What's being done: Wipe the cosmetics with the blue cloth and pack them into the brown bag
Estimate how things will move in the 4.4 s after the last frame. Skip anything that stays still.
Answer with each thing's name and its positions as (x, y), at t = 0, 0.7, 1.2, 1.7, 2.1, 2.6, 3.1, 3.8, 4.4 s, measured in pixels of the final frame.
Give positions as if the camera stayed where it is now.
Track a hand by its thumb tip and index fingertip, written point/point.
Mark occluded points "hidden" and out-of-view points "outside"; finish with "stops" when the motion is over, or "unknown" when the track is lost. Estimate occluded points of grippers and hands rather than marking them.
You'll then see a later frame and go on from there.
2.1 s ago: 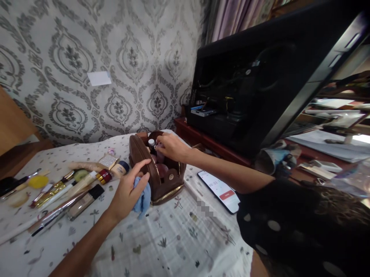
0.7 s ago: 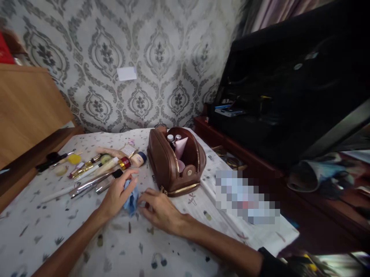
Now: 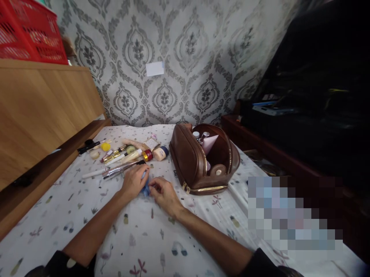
blue cloth: (146, 186) (147, 159) (145, 155) (148, 159) (148, 163) (146, 161) (150, 165) (154, 179) (148, 176)
square gold compact with glittery lid: (153, 144) (153, 144) (153, 144) (157, 141) (157, 143) (157, 146) (158, 150) (154, 168) (149, 187)
left hand: (147, 170)/(150, 170) (153, 151)/(153, 150) (148, 141)/(146, 140) (156, 144)/(152, 136) (159, 144)/(158, 139) (158, 144)/(152, 149) (158, 147)/(152, 149) (158, 171)/(157, 171) (152, 169)/(151, 166)
right hand: (151, 188)/(147, 189) (152, 190)/(148, 189) (152, 191)/(147, 189) (152, 191)/(147, 190) (153, 191)/(147, 189) (152, 190)/(147, 189) (158, 182)/(154, 174) (151, 188)/(152, 174) (145, 202)/(152, 168)

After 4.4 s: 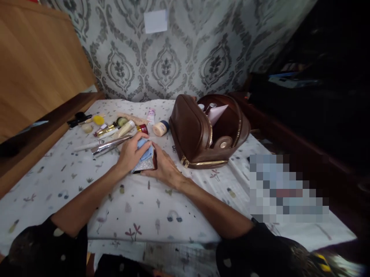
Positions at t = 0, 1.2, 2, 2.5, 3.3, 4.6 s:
blue cloth: (145, 148) (155, 148) (146, 146) (143, 142) (143, 145) (145, 156)
square gold compact with glittery lid: (146, 160) (156, 156) (151, 154) (151, 154) (153, 149) (160, 154)
left hand: (150, 141)/(149, 139) (152, 151)/(161, 146) (142, 145)/(151, 140) (140, 142)/(147, 137) (145, 142)/(151, 134) (149, 143)/(150, 141)
right hand: (141, 174)/(150, 142) (148, 158)/(149, 153) (152, 156)/(152, 146) (153, 153)/(153, 146) (153, 152)/(157, 147) (156, 149)/(157, 144)

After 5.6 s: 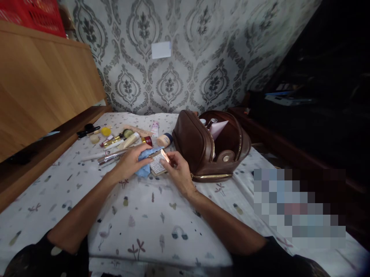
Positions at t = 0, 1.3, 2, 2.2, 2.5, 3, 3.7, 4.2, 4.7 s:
blue cloth: (145, 164) (145, 162) (156, 158) (153, 164) (151, 171) (144, 165) (149, 170) (147, 174) (150, 170)
square gold compact with glittery lid: (159, 162) (161, 162) (165, 161) (164, 161) (166, 160) (159, 156) (164, 162) (165, 158) (165, 157)
left hand: (152, 157)/(154, 151) (155, 154)/(153, 150) (157, 158)/(159, 148) (155, 156)/(157, 157) (157, 157)/(152, 164) (154, 151)/(152, 150) (159, 160)/(157, 159) (159, 164)/(155, 167) (157, 162)/(152, 160)
right hand: (161, 160)/(163, 157) (159, 162)/(163, 153) (161, 158)/(161, 157) (162, 157)/(162, 152) (165, 155)/(163, 153) (161, 159)/(163, 158) (160, 162)/(162, 154) (166, 154)/(169, 148) (164, 155)/(169, 146)

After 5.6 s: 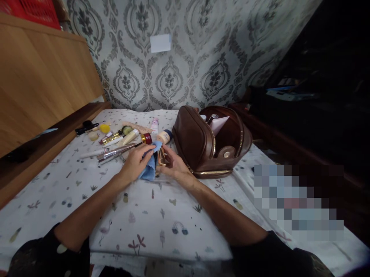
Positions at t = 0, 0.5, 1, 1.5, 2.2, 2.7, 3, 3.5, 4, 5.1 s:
blue cloth: (149, 165) (148, 166) (148, 168) (144, 174) (145, 167) (142, 174) (143, 176) (140, 179) (142, 175) (155, 162)
left hand: (153, 151)/(158, 150) (151, 150)/(157, 148) (156, 159)/(158, 160) (152, 168)/(150, 170) (151, 155)/(152, 153) (148, 162)/(146, 162) (151, 164)/(150, 163) (148, 172)/(146, 173) (147, 163)/(146, 163) (162, 165)/(160, 160)
right hand: (155, 168)/(157, 142) (154, 171)/(156, 142) (155, 170)/(156, 144) (155, 171)/(156, 145) (156, 170)/(157, 145) (155, 175)/(159, 148) (155, 172)/(161, 148) (152, 172)/(160, 149) (157, 162)/(167, 145) (162, 154)/(163, 145)

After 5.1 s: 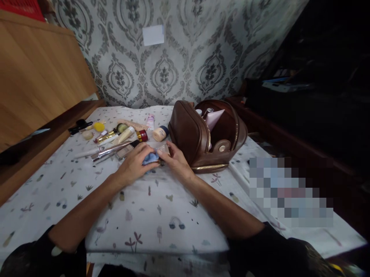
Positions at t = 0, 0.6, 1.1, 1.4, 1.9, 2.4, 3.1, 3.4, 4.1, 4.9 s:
blue cloth: (150, 159) (144, 162) (146, 162) (148, 165) (144, 172) (143, 167) (141, 167) (140, 169) (140, 173) (143, 168)
left hand: (158, 161)/(156, 157) (149, 150)/(153, 149) (150, 149)/(155, 146) (155, 156)/(161, 156) (152, 165)/(156, 171) (146, 155)/(153, 159) (144, 153)/(148, 153) (147, 155)/(149, 156) (149, 159)/(151, 160) (153, 169)/(154, 156)
right hand: (157, 150)/(159, 141) (153, 165)/(158, 136) (150, 174)/(154, 135) (151, 172)/(158, 136) (151, 170)/(158, 136) (154, 165)/(159, 137) (150, 169)/(156, 138) (150, 164)/(160, 135) (147, 166)/(161, 139) (148, 165)/(163, 140)

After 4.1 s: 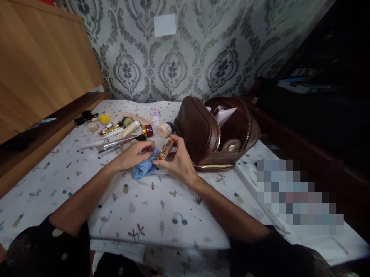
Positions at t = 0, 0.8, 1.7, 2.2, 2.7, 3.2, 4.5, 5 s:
blue cloth: (145, 167) (149, 163) (137, 156) (176, 130) (203, 116) (213, 113) (197, 125) (197, 126)
square gold compact with glittery lid: (166, 149) (167, 150) (158, 150) (205, 114) (242, 105) (248, 112) hidden hidden
left hand: (154, 154)/(157, 155) (158, 164)/(160, 152) (147, 147)/(149, 137) (193, 108)/(185, 110) (233, 91)/(224, 97) (218, 105)/(212, 109) (205, 150)/(222, 153) (203, 149)/(221, 151)
right hand: (153, 161)/(168, 135) (153, 160)/(169, 136) (162, 151)/(166, 152) (218, 118)/(221, 118) (256, 107)/(261, 108) (261, 115)/(261, 118) (232, 130)/(229, 133) unknown

